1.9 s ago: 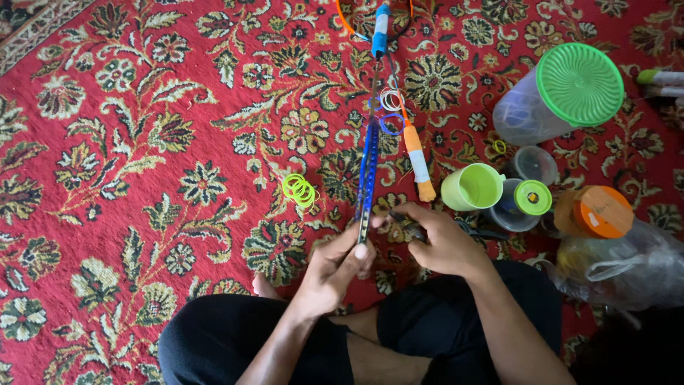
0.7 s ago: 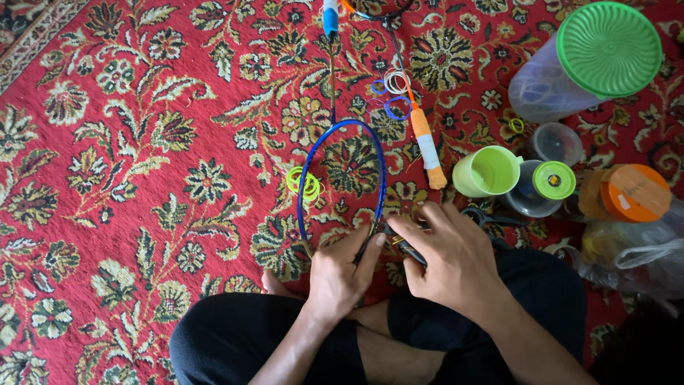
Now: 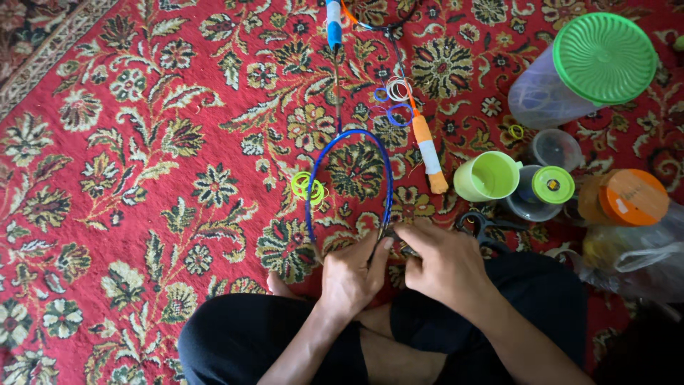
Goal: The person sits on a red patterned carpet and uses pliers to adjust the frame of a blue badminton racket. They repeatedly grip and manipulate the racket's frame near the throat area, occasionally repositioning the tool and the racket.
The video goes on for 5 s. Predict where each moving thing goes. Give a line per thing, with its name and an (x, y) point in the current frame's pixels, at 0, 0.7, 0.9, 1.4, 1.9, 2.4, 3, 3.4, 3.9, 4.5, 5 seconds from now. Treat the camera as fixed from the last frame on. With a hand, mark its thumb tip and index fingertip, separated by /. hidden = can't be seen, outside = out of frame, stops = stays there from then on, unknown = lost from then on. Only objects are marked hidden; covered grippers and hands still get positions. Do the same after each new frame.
left hand: (387, 242)/(382, 244) (389, 242)/(385, 242) (392, 245)/(387, 224) (394, 245)/(392, 245) (383, 244)/(376, 222) (385, 243)/(380, 241) (382, 248)/(378, 251) (386, 246)/(382, 253) (382, 244)/(376, 253) (386, 246)/(385, 238) (390, 251)/(388, 239)

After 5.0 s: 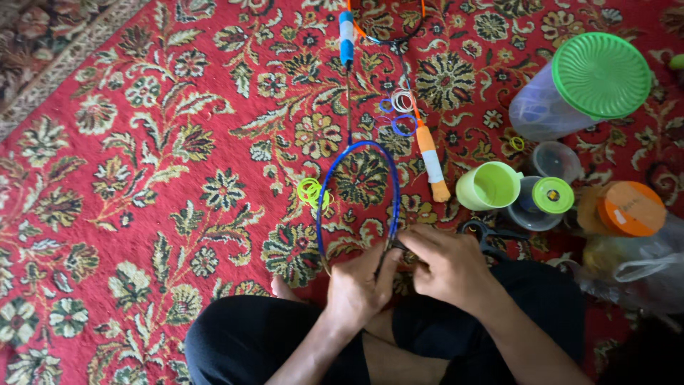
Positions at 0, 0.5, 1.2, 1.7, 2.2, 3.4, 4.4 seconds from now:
left hand: (395, 254)/(393, 242) (396, 251)/(387, 265) (391, 251)/(384, 263) (393, 250)/(382, 266) (395, 253)/(384, 260) (393, 252)/(381, 222) (403, 256)/(396, 233)
right hand: (425, 259)/(400, 236) (415, 258)/(393, 236) (427, 256)/(410, 225) (426, 256)/(401, 232) (424, 257)/(399, 234) (436, 264)/(411, 234) (433, 274)/(415, 244)

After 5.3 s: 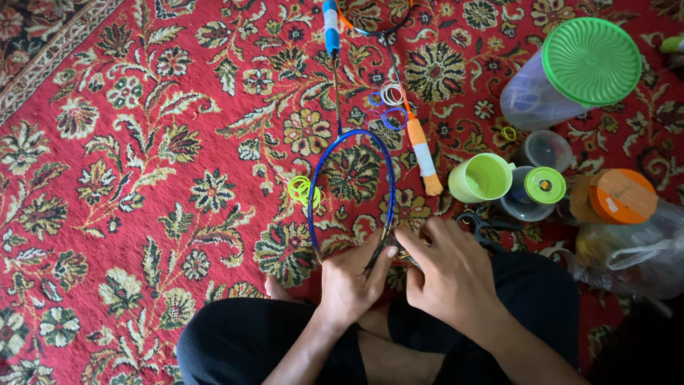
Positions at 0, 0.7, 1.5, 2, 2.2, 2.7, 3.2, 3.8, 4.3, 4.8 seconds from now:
blue badminton racket: (340, 136) (340, 137) (335, 135) (335, 138) (334, 138) (337, 135) (332, 134) (305, 167) (302, 170) (306, 166)
black-handled pliers: (404, 252) (404, 249) (401, 248) (399, 249) (399, 248) (415, 243) (422, 239) (403, 299) (395, 299) (390, 292)
left hand: (391, 252)/(382, 226) (391, 253)/(383, 228) (382, 249)/(378, 225) (387, 251)/(378, 225) (386, 253)/(375, 226) (387, 264)/(387, 229) (377, 262)/(375, 234) (361, 308)/(361, 304) (367, 305)/(367, 292) (371, 300)/(368, 286)
right hand: (421, 266)/(400, 233) (418, 267)/(398, 236) (418, 252)/(391, 225) (421, 253)/(392, 232) (421, 254)/(393, 233) (415, 264)/(399, 254) (426, 248)/(397, 219) (433, 318)/(392, 272) (425, 322)/(385, 275) (421, 313)/(385, 272)

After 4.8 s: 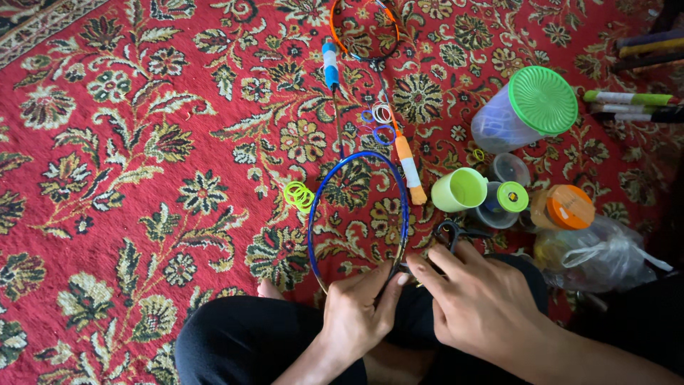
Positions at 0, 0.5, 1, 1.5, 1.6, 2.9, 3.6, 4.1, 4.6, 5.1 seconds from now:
blue badminton racket: (343, 159) (339, 155) (342, 151) (341, 153) (339, 153) (342, 146) (338, 111) (367, 103) (374, 116) (358, 94)
black-handled pliers: (415, 275) (410, 272) (413, 269) (411, 268) (411, 268) (415, 247) (392, 210) (414, 224) (425, 228) (433, 214)
left hand: (402, 279)/(396, 269) (394, 275)/(390, 258) (396, 269)/(386, 277) (395, 268)/(382, 281) (397, 269)/(382, 278) (394, 258)/(380, 271) (370, 214)/(371, 208) (390, 207)/(390, 191) (418, 219)/(413, 200) (371, 195)/(382, 169)
right hand: (442, 293)/(411, 256) (432, 285)/(401, 252) (433, 275)/(410, 249) (431, 273)/(404, 244) (430, 274)/(405, 247) (420, 260)/(402, 259) (392, 226)/(374, 210) (397, 234)/(406, 196) (420, 240)/(418, 206) (429, 226)/(431, 193)

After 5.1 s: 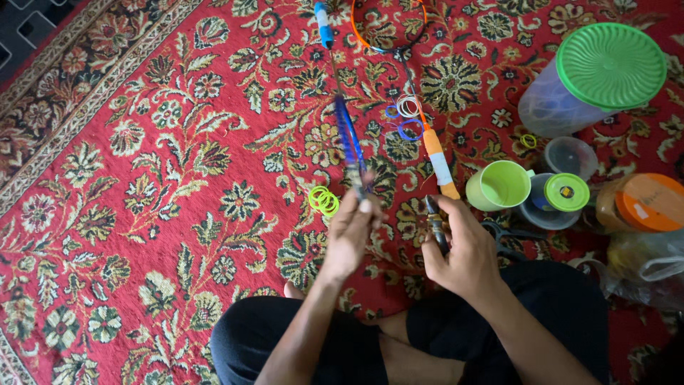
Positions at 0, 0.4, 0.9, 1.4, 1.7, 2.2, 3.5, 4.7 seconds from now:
blue badminton racket: (341, 104) (296, 140) (300, 159) (300, 160) (301, 162) (299, 161) (299, 163) (290, 163)
black-handled pliers: (436, 222) (427, 231) (415, 240) (413, 238) (412, 239) (414, 234) (417, 235) (420, 230)
left hand: (365, 206)/(375, 179) (392, 225)/(389, 193) (395, 230)/(398, 199) (396, 231)/(401, 202) (398, 231)/(402, 207) (399, 234)/(402, 201) (404, 236)/(403, 200) (397, 236)/(401, 205)
right hand: (433, 235)/(433, 200) (428, 244)/(424, 209) (420, 257)/(410, 217) (420, 257)/(408, 216) (420, 253)/(407, 216) (414, 242)/(397, 216) (423, 244)/(407, 219) (424, 242)/(410, 207)

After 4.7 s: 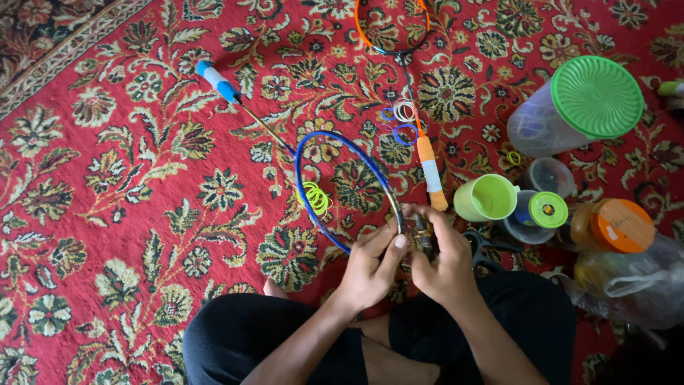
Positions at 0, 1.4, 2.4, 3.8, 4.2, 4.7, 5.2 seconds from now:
blue badminton racket: (296, 154) (328, 138) (328, 140) (326, 139) (323, 137) (326, 138) (328, 140)
black-handled pliers: (423, 235) (422, 250) (424, 250) (425, 251) (417, 253) stops
left hand: (402, 240)/(408, 209) (406, 247)/(408, 215) (409, 244)/(410, 213) (407, 246)/(410, 226) (404, 244)/(404, 210) (403, 244)/(407, 212) (408, 246)/(409, 213)
right hand: (426, 248)/(416, 212) (432, 262)/(414, 225) (431, 265)/(420, 226) (423, 261)/(409, 239) (412, 266)/(408, 221) (426, 269)/(417, 225) (426, 268)/(417, 225)

